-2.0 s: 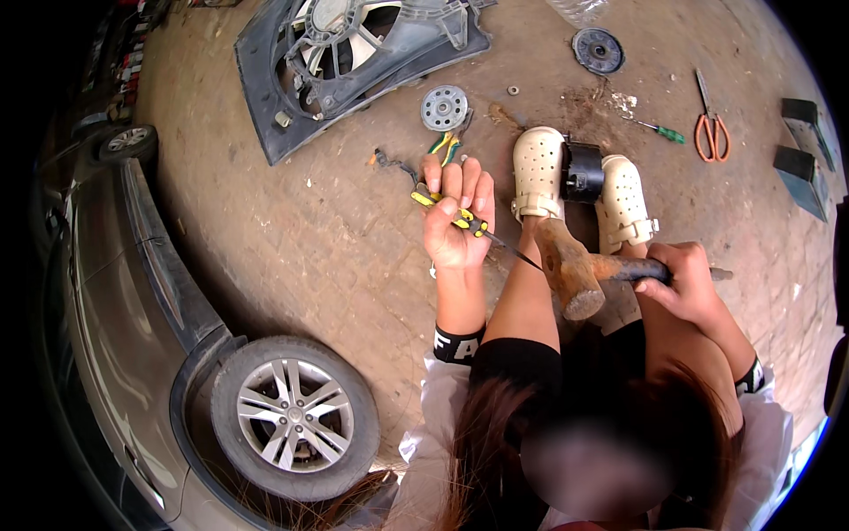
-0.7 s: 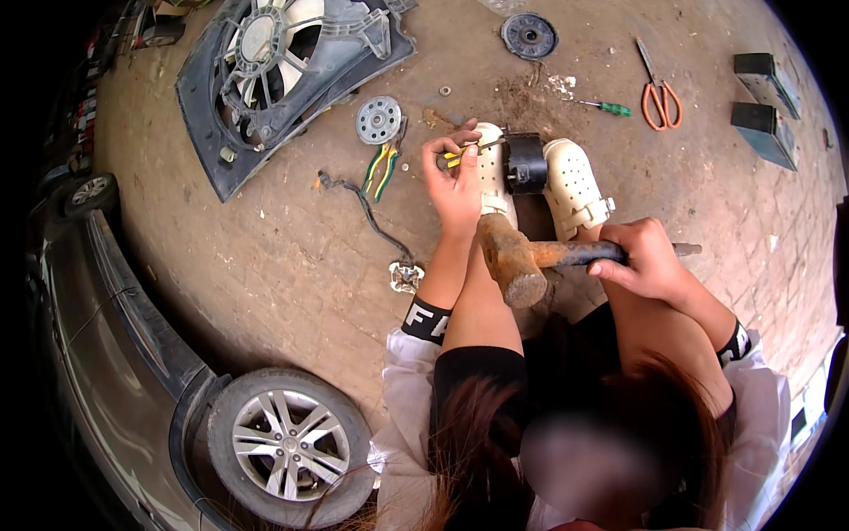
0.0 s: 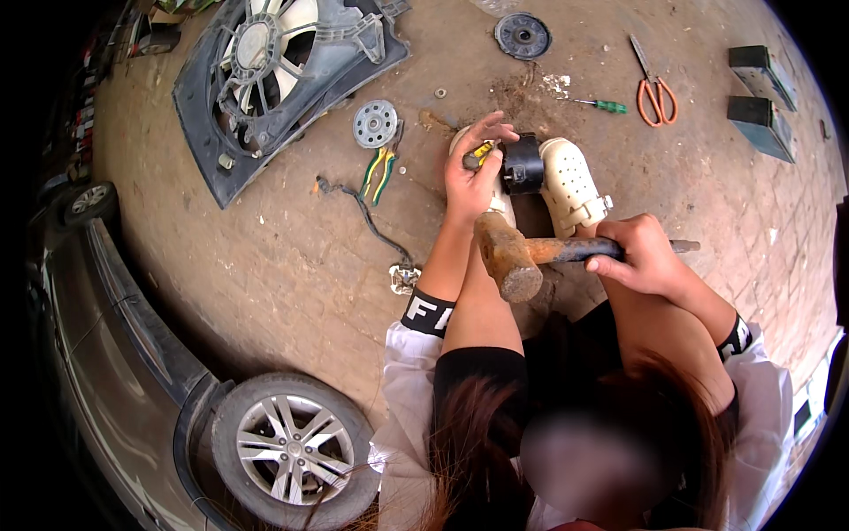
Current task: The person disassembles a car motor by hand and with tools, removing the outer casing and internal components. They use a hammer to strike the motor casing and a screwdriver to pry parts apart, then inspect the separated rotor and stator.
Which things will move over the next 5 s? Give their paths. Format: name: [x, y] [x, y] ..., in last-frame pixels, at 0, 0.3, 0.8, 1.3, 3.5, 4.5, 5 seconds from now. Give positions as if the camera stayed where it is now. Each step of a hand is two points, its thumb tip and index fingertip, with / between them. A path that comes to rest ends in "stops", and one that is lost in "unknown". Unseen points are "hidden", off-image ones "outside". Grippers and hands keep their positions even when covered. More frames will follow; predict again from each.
rusty hammer: [544, 251] [535, 266] [506, 288] [504, 272] [522, 227] [514, 224] [557, 165]
yellow and black screwdriver: [483, 153] [486, 158] [454, 152] [473, 151] [466, 151] [460, 142] [423, 166]
left hand: [502, 153]/[497, 117] [517, 147]/[514, 123] [463, 134]/[473, 130] [497, 131]/[503, 134] [484, 127]/[490, 125] [478, 119]/[484, 115] [437, 139]/[440, 129]
right hand: [586, 271]/[602, 249] [578, 282]/[603, 252] [559, 297]/[596, 262] [559, 288]/[597, 253] [559, 255]/[599, 243] [567, 254]/[596, 247] [594, 202]/[619, 210]

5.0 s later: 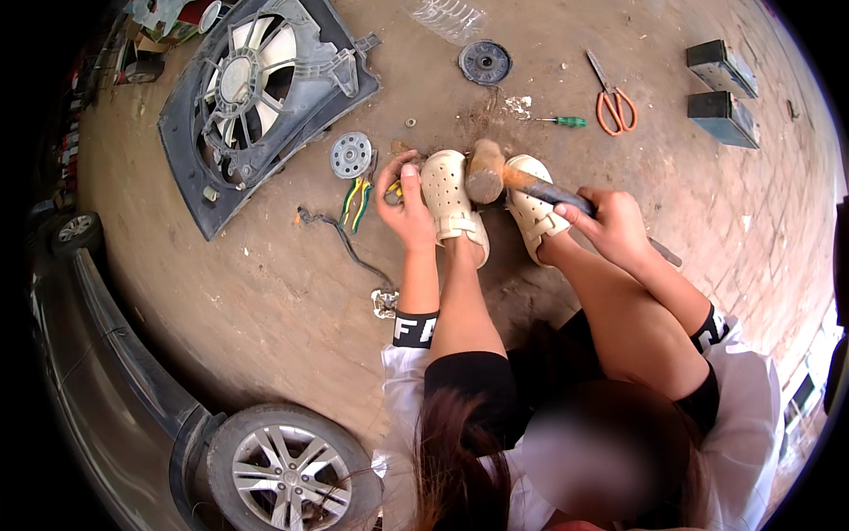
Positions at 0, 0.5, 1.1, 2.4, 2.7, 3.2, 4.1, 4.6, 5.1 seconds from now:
rusty hammer: [520, 182] [582, 183] stops
yellow and black screwdriver: [397, 192] [403, 270] [395, 288] stops
black motor housing: [485, 183] [485, 183] [485, 178] [518, 122] [507, 125] stops
perforated silver metal disc: [352, 155] [352, 155] [352, 155] [352, 155] [352, 155] [352, 155] [356, 155] [487, 50] [496, 62]
white brush holder with cable: [385, 304] [385, 304] [385, 304] [385, 304] [393, 300] [393, 308] [392, 307] [368, 308] [411, 259]
left hand: [408, 166]/[410, 157] [387, 241]/[377, 225] [304, 421]/[268, 360] [289, 423]/[237, 426] [404, 305]/[367, 290] [409, 314]/[372, 301] [411, 310]/[380, 291] [351, 331]/[348, 270] [437, 284]/[392, 231]
right hand: [557, 212]/[583, 218] [612, 182]/[621, 176] [470, 176]/[506, 152] [539, 128]/[556, 115] [536, 150]/[549, 121] [539, 136]/[551, 107] [360, 145]/[373, 141] [526, 59]/[518, 53] [571, 92]/[567, 78]

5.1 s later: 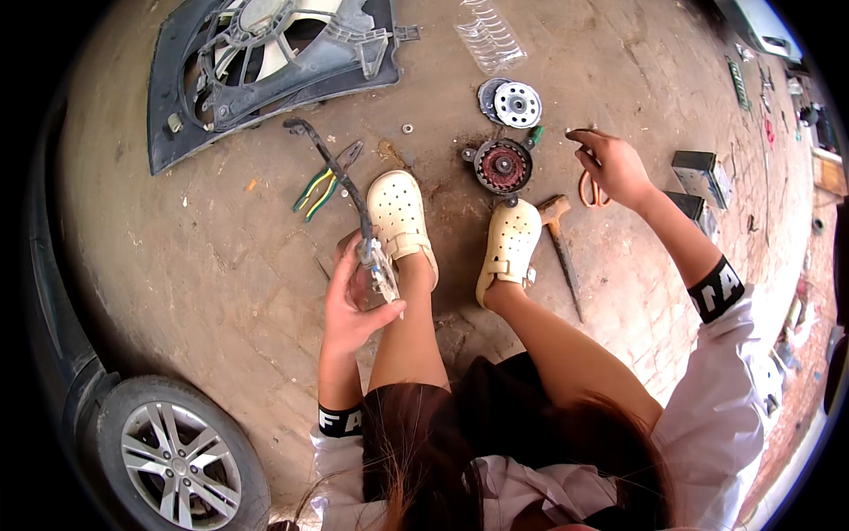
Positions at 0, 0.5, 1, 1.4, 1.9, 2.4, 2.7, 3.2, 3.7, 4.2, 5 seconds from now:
black motor housing: [501, 166] [501, 166] [499, 167] [492, 181] [451, 229] [404, 226] [391, 232] [388, 236] [387, 234] [379, 253] outside
copper-wound rotor: [503, 165] [503, 165] [499, 167] [492, 181] [451, 229] [404, 226] [391, 233] [388, 236] [387, 234] [381, 256] outside
white brush holder with cable: [379, 269] [448, 120] [447, 111] [447, 111] [447, 111] [447, 111] [447, 111] [447, 111] [447, 111] hidden hidden
left hand: [402, 303]/[366, 233] [454, 145]/[440, 87] [474, 191]/[464, 187] [469, 186]/[467, 180] [430, 247]/[432, 227] [392, 257]/[385, 229] [381, 264]/[375, 233] [377, 267]/[373, 237] [377, 267]/[372, 238] [373, 294]/[340, 239] unknown
right hand: [578, 158]/[577, 144] [532, 189]/[546, 175] [518, 172]/[520, 184] [514, 197]/[512, 201] [474, 241]/[478, 242] [412, 140]/[414, 125] [423, 128]/[421, 121] [419, 147]/[419, 134] [498, 107]/[513, 97] [435, 261]/[446, 167] outside

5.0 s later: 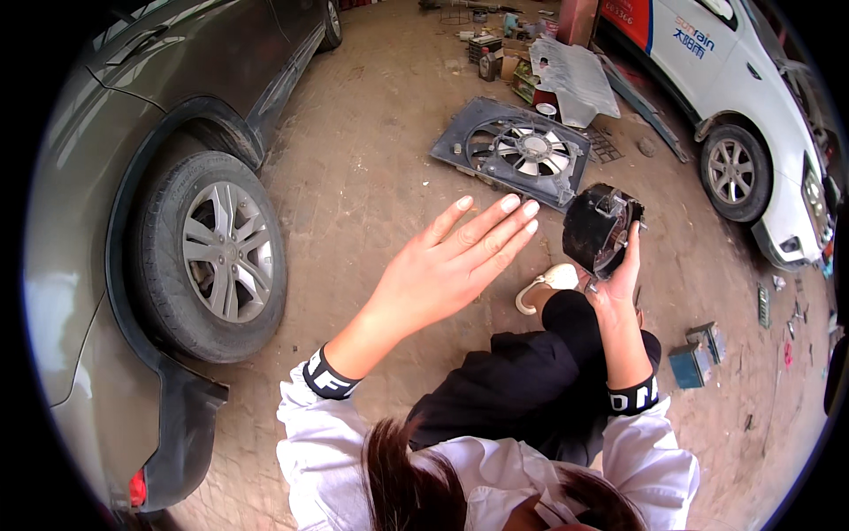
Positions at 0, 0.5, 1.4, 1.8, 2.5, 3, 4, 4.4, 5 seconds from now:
black motor housing: [601, 231] [631, 234] [680, 243] [684, 234] [699, 256] [688, 260] [699, 266] stops
copper-wound rotor: [616, 240] [633, 236] [673, 249] [681, 236] [700, 255] [692, 266] stops
left hand: [485, 263]/[523, 226] [596, 255]/[595, 240] [671, 264]/[679, 240] [682, 248]/[687, 227] [695, 266]/[708, 243] [695, 280]/[706, 256] [709, 246]/[709, 205] [711, 252]/[696, 222] [706, 251]/[695, 226]
right hand: [637, 221]/[601, 204] [660, 238]/[638, 221] [679, 258]/[681, 241] [710, 279]/[692, 235] [721, 296]/[700, 239] [710, 299]/[699, 246] [714, 283]/[710, 245] [714, 290]/[705, 244] [717, 292]/[713, 248]

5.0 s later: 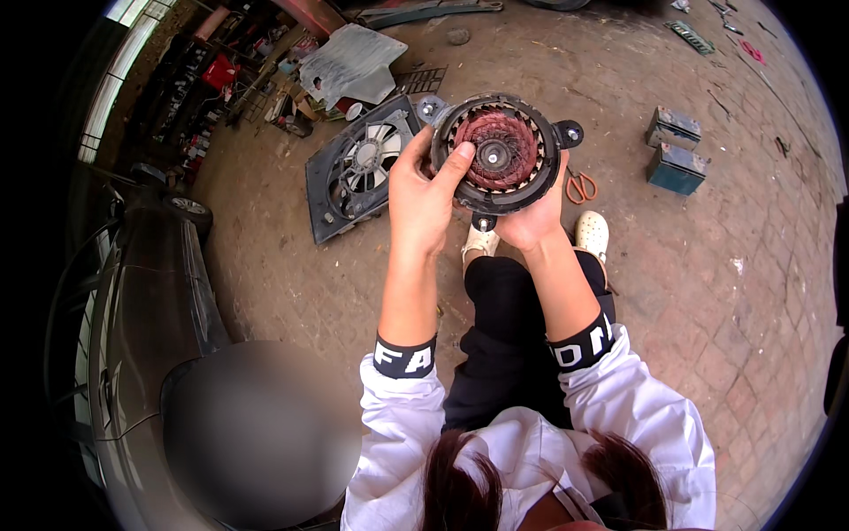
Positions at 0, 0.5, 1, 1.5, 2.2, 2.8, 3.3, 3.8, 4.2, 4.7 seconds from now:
black motor housing: [495, 154] [490, 153] [470, 143] [452, 154] [455, 153] [459, 147] [457, 145] [473, 140] [454, 131] [459, 129]
copper-wound rotor: [495, 154] [490, 153] [469, 145] [452, 156] [455, 153] [459, 144] [454, 151] [455, 150] [455, 149] [459, 136]
left hand: [473, 143]/[451, 123] [467, 149]/[447, 132] [448, 142]/[424, 129] [430, 151]/[408, 134] [433, 147]/[419, 136] [434, 136]/[413, 117] [430, 147]/[410, 115] [443, 153]/[428, 100] [433, 141]/[398, 103] [440, 126]/[416, 103]
right hand: [570, 138]/[494, 116] [567, 127]/[498, 114] [502, 134]/[493, 122] [472, 156]/[477, 151] [473, 154]/[486, 153] [463, 165]/[472, 143] [462, 163]/[483, 138] [470, 158]/[495, 128] [463, 157]/[483, 119] [465, 149]/[483, 141]

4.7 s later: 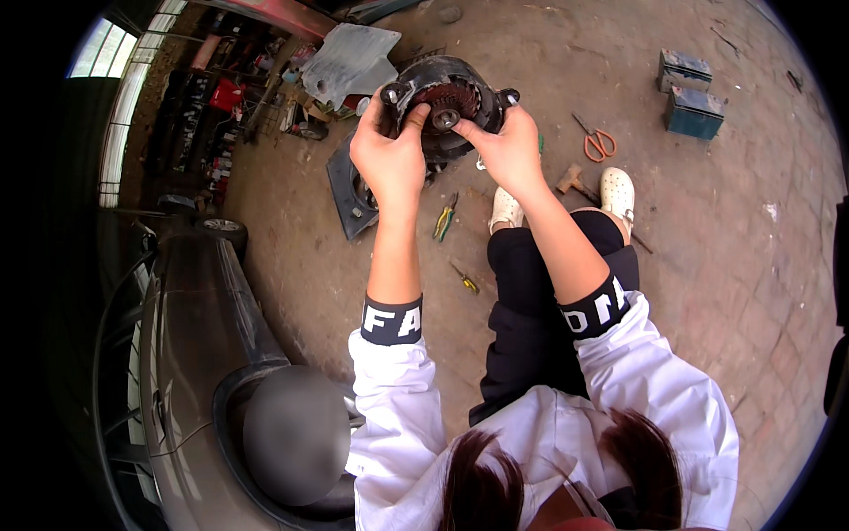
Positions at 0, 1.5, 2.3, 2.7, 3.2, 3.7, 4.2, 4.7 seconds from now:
black motor housing: [444, 106] [452, 134] [462, 130] [499, 146] [520, 163] [518, 166] [509, 167] [476, 169]
copper-wound rotor: [446, 113] [450, 131] [461, 127] [497, 141] [518, 154] [516, 159] [526, 127] [526, 127]
left hand: [423, 107]/[396, 90] [430, 124]/[417, 115] [441, 127]/[421, 122] [483, 142]/[469, 138] [507, 158]/[492, 152] [506, 160]/[496, 165] [495, 163]/[493, 167] [465, 181]/[447, 168]
right hand: [455, 125]/[474, 113] [460, 140]/[480, 149] [474, 132]/[491, 137] [508, 148]/[523, 150] [531, 161]/[541, 164] [530, 164]/[539, 169] [515, 160]/[532, 163] [489, 171]/[492, 149]

